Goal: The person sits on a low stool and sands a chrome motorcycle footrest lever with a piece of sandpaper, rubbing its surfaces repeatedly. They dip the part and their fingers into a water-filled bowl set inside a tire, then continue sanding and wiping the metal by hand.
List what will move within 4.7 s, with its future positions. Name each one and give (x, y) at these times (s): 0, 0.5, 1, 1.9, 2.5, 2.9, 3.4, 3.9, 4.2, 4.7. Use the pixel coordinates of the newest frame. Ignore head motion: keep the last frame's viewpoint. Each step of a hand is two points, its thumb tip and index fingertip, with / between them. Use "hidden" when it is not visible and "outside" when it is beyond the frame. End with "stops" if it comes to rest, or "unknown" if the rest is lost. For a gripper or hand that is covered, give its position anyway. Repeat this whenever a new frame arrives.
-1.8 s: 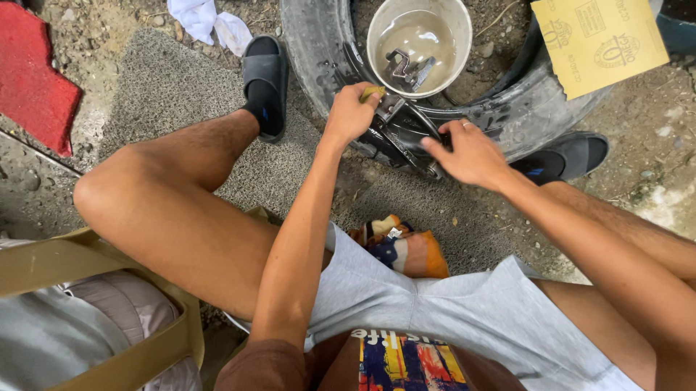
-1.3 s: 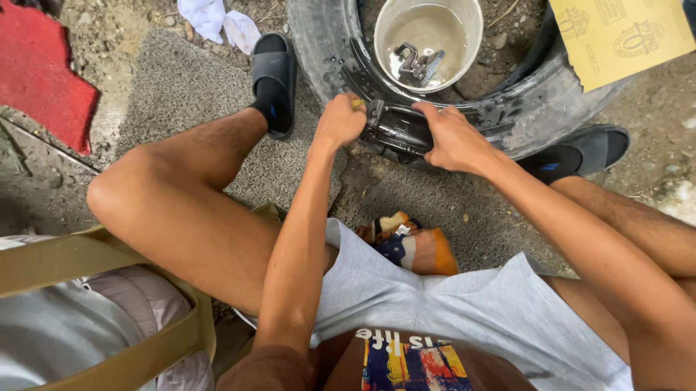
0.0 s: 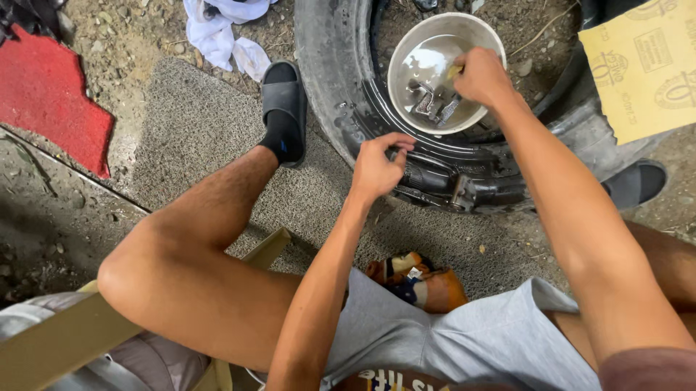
chrome motorcycle footrest lever: (433, 181) (428, 190) (446, 206) (440, 167) (427, 162) (425, 162) (425, 160) (426, 167) (425, 169) (421, 172)
small yellow-backed sandpaper piece: (455, 72) (437, 69) (469, 161) (415, 199) (400, 190) (403, 195) (419, 191) (406, 198) (405, 205) (398, 202)
left hand: (400, 155)/(410, 141) (404, 162)/(410, 163) (409, 181)/(393, 203) (393, 168)/(396, 161) (386, 161)/(394, 164) (385, 159)/(395, 165) (384, 160)/(394, 163) (383, 164)/(393, 166) stops
right hand: (452, 76)/(454, 62) (441, 68)/(445, 71) (479, 162)/(486, 149) (406, 223)/(404, 199) (404, 208)/(401, 183) (408, 215)/(401, 193) (418, 212)/(414, 188) (404, 203)/(405, 190) (399, 220)/(397, 203) (389, 219)/(388, 193)

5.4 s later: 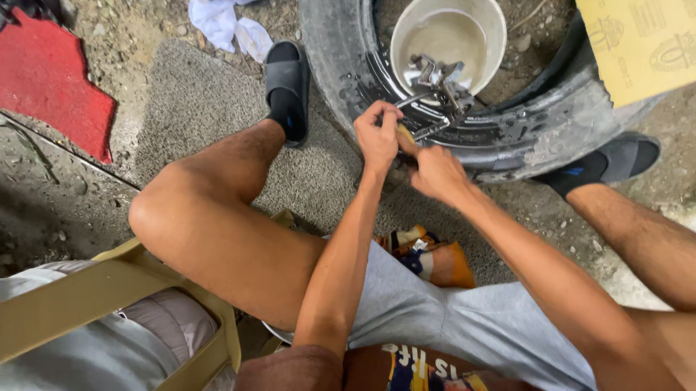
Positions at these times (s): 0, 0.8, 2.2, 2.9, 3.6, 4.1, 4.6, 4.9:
small yellow-backed sandpaper piece: (406, 138) (408, 135) (407, 138) (407, 136) (408, 143) (453, 152) (454, 161) (457, 163)
right hand: (412, 174)/(398, 138) (422, 176)/(407, 132) (425, 176)/(406, 135) (408, 158)/(402, 142) (414, 159)/(404, 144) (447, 152)/(444, 151) (461, 143)/(464, 154) (451, 149)/(452, 155)

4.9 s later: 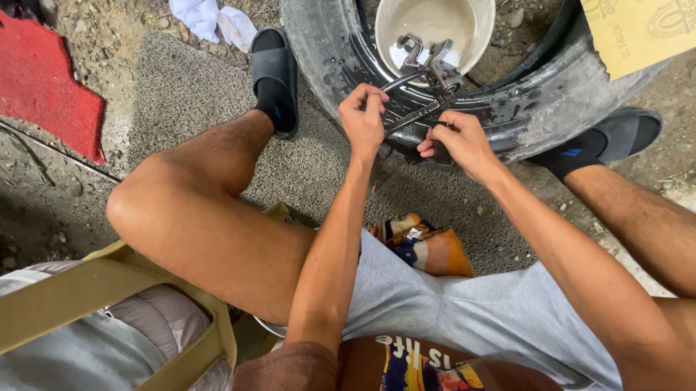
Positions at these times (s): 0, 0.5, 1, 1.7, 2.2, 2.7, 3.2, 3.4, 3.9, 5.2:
small yellow-backed sandpaper piece: (439, 144) (416, 130) (393, 132) (394, 121) (411, 116) (430, 111) (399, 135) (397, 131) (391, 120) (400, 127)
right hand: (433, 131)/(434, 137) (397, 128)/(401, 118) (384, 144)/(382, 120) (388, 131)/(384, 113) (386, 139)/(381, 129) (426, 127)/(429, 110) (401, 146)/(399, 123) (404, 141)/(402, 122) (389, 131)/(387, 148) (391, 131)/(401, 114)

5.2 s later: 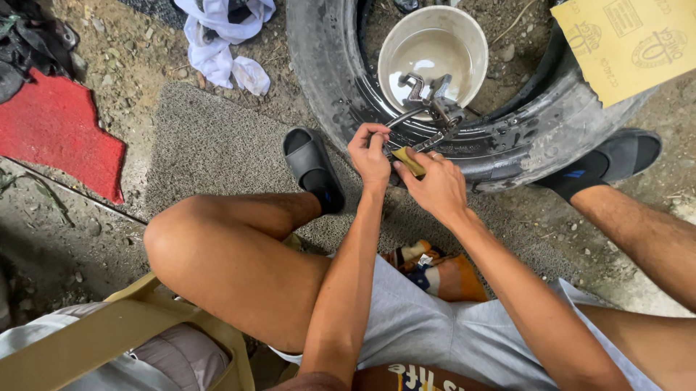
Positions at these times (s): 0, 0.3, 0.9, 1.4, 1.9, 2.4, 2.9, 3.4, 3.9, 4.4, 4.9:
small yellow-backed sandpaper piece: (409, 162) (413, 162) (403, 169) (405, 171) (403, 164) (403, 168) (409, 168) (402, 174) (404, 169) (402, 177) (417, 160)
right hand: (401, 166)/(409, 150) (405, 162)/(405, 153) (397, 182)/(396, 161) (404, 199)/(399, 153) (411, 202)/(403, 152) (414, 205)/(406, 157) (419, 205)/(409, 152) (425, 200)/(406, 154) (412, 199)/(400, 151) (415, 199)/(402, 151) (415, 172)/(410, 155)

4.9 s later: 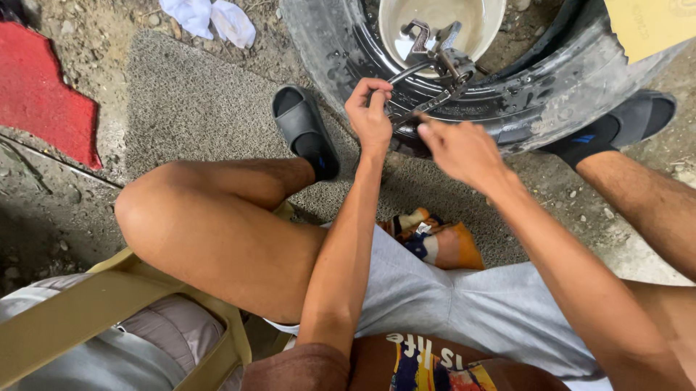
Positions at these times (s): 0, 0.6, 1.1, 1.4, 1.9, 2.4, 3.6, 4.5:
chrome motorcycle footrest lever: (424, 87) (422, 79) (414, 92) (391, 99) (414, 94) (426, 90) (431, 84) (429, 84)
small yellow-backed sandpaper piece: (422, 119) (437, 103) (426, 104) (420, 104) (412, 105) hidden (402, 114) (444, 95)
left hand: (380, 90)/(388, 87) (379, 82)/(388, 80) (374, 79)/(384, 77) (360, 88)/(370, 90) (372, 78)/(379, 77) (384, 90)/(392, 87) stops
right hand: (420, 133)/(414, 113) (427, 114)/(425, 98) (412, 112)/(414, 97) (386, 117)/(389, 102) (392, 122)/(390, 98) (408, 136)/(401, 119) (405, 121)/(400, 101) (444, 109)/(444, 78)

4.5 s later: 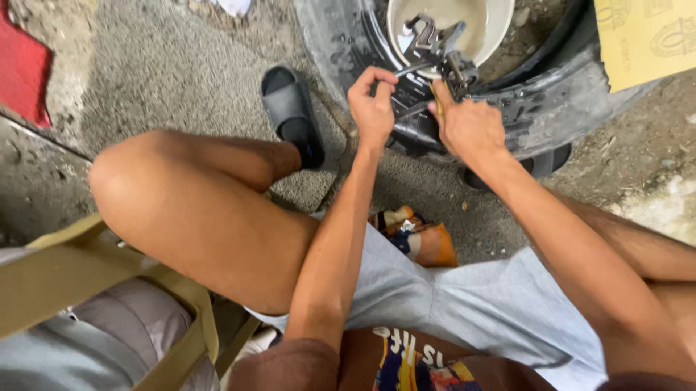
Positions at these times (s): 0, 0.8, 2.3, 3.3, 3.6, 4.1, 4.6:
right hand: (437, 111)/(440, 82) (424, 120)/(423, 96) (458, 117)/(440, 86) (443, 110)/(443, 84) (444, 113)/(444, 87) (444, 112)/(445, 86) (445, 107)/(446, 84)

